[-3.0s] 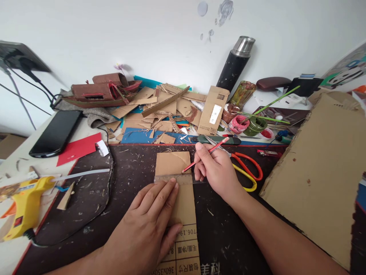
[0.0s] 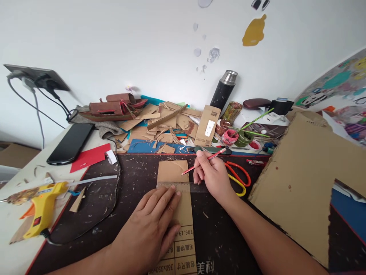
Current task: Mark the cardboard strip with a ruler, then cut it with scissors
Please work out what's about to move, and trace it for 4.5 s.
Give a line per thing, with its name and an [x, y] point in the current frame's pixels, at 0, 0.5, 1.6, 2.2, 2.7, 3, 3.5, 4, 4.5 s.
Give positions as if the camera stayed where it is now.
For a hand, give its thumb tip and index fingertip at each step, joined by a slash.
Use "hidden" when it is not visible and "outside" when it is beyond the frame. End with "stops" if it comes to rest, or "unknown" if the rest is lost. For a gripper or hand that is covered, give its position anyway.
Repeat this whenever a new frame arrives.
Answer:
clear plastic ruler: [189, 187] [192, 203] [186, 176] [187, 164] stops
left hand: [175, 218]/[182, 195] [179, 222]/[186, 202] [174, 207]/[177, 183] [180, 194]/[179, 171] stops

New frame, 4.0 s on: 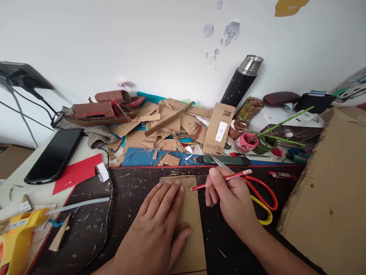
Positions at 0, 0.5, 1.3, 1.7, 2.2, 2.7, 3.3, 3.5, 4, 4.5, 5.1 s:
red pencil: [221, 180] [220, 182] [218, 185] [218, 184] [220, 182] [221, 180] [211, 184] [211, 185] [207, 179] stops
right hand: [209, 166]/[210, 192] [208, 169]/[207, 193] [205, 171]/[203, 194] [207, 170]/[205, 194] [211, 168]/[207, 191] [213, 165]/[208, 183] [199, 173]/[194, 188] [199, 173]/[194, 188] [194, 168]/[191, 183] stops

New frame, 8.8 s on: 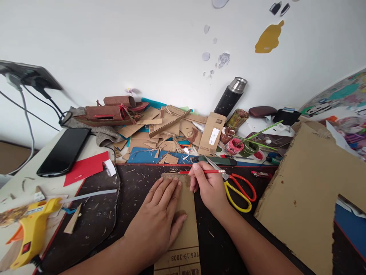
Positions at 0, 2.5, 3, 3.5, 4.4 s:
red pencil: [201, 172] [215, 178] [213, 178] [213, 177] [207, 184]
clear plastic ruler: [189, 178] [189, 220] [189, 220] [189, 220] [185, 212]
right hand: [194, 162]/[190, 176] [205, 168]/[200, 180] [202, 169]/[199, 182] [202, 170]/[198, 182] [195, 177]/[191, 188]

